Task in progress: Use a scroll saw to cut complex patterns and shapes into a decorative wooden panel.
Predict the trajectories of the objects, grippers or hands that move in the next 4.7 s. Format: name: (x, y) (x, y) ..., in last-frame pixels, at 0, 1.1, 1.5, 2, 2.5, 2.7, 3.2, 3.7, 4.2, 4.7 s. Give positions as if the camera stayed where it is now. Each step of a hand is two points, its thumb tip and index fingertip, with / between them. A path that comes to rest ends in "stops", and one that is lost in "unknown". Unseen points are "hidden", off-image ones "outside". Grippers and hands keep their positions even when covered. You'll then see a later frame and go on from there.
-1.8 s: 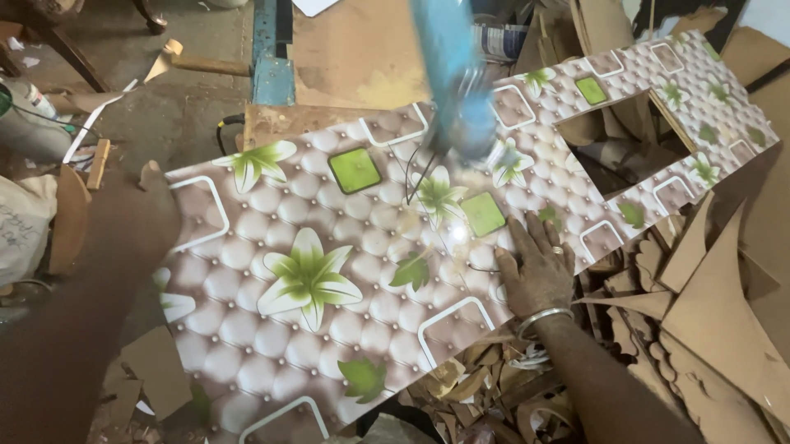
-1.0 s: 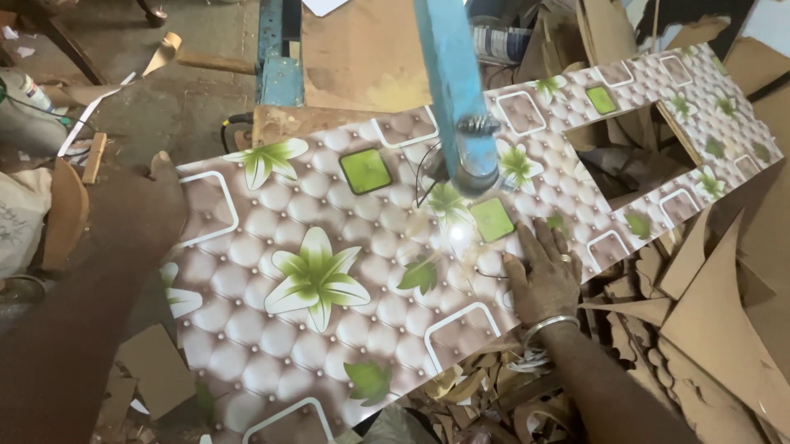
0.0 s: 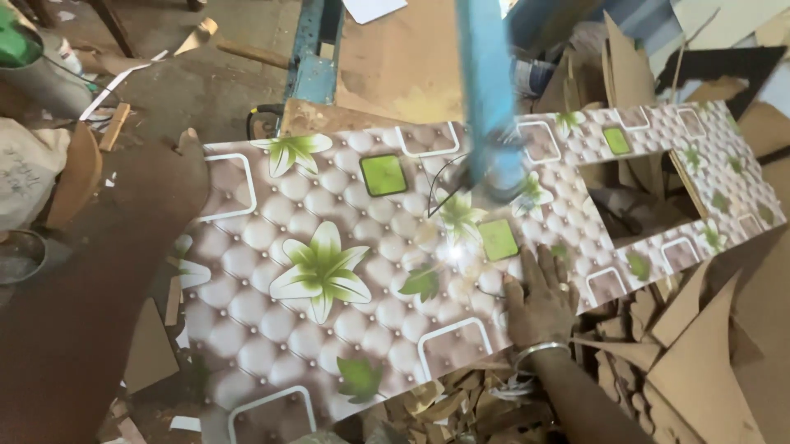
left hand: (192, 134)/(177, 153) (214, 132)/(179, 135) (236, 204)/(167, 181) (233, 190)/(183, 189) (235, 186)/(178, 178) (231, 189)/(181, 181) (229, 179)/(180, 172) (231, 174)/(180, 166) (229, 168)/(173, 159) (230, 170)/(173, 157)
right hand: (508, 279)/(526, 246) (502, 284)/(524, 253) (502, 283)/(523, 254) (499, 288)/(523, 258) (517, 293)/(534, 255) (515, 287)/(535, 253) (514, 286)/(536, 256) stops

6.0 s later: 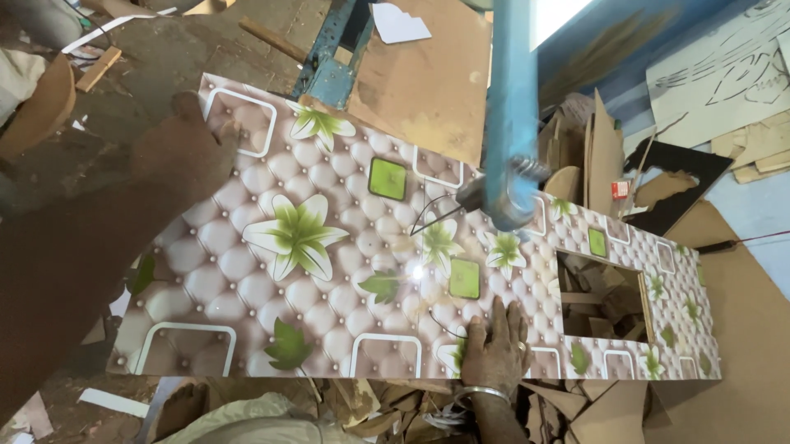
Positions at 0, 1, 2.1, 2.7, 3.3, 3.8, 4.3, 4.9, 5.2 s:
left hand: (234, 129)/(172, 106) (232, 127)/(182, 110) (236, 127)/(182, 106) (235, 127)/(183, 107) (236, 124)/(180, 97) (240, 121)/(187, 97) stops

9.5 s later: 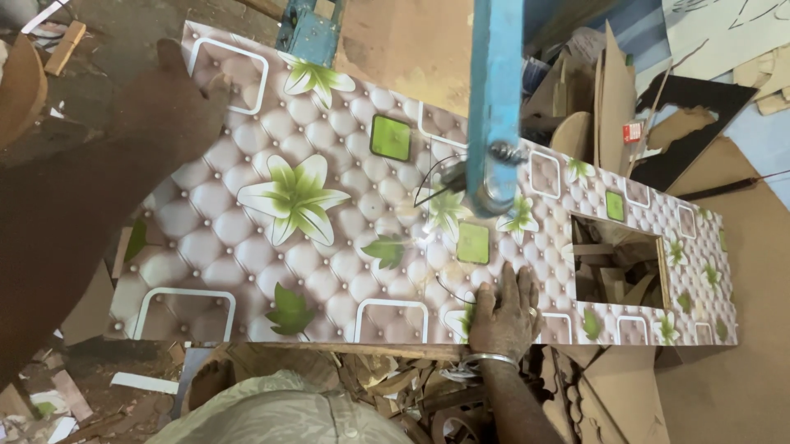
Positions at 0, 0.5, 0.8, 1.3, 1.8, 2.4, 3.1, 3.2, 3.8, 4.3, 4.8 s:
left hand: (223, 86)/(162, 57) (219, 85)/(160, 57) (220, 83)/(157, 51) (221, 85)/(159, 54) (217, 88)/(160, 62) (225, 85)/(160, 53) (226, 86)/(158, 44) (224, 85)/(157, 46) (225, 82)/(161, 55) (226, 85)/(161, 42) (226, 82)/(160, 40)

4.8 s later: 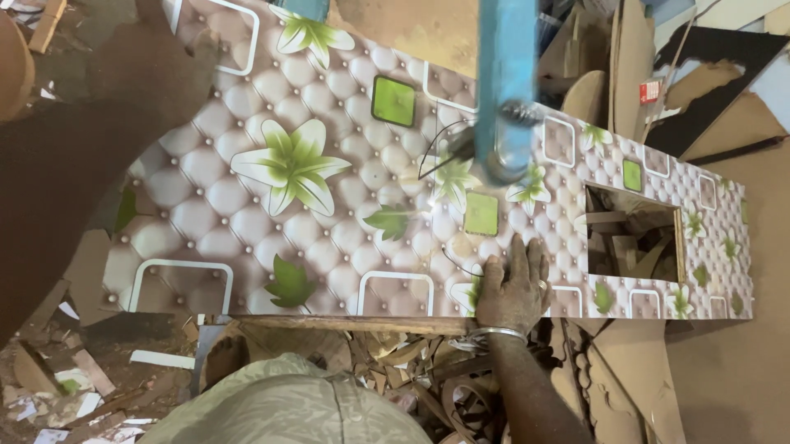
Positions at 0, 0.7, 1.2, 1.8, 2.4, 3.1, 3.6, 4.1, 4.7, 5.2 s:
left hand: (211, 44)/outside (211, 45)/(172, 34) (210, 41)/(154, 27) (206, 25)/outside (243, 159)/(223, 113) (249, 203)/(216, 152) (235, 205)/(205, 159) (235, 195)/(201, 149) (230, 187)/(200, 143) (228, 183)/(197, 141)
right hand: (494, 257)/(519, 235) (492, 256)/(519, 233) (491, 258)/(518, 234) (492, 256)/(519, 234) (491, 247)/(520, 229) (490, 247)/(509, 214) (483, 249)/(503, 216) (491, 265)/(508, 226) (499, 274)/(514, 242) (503, 274)/(517, 244)

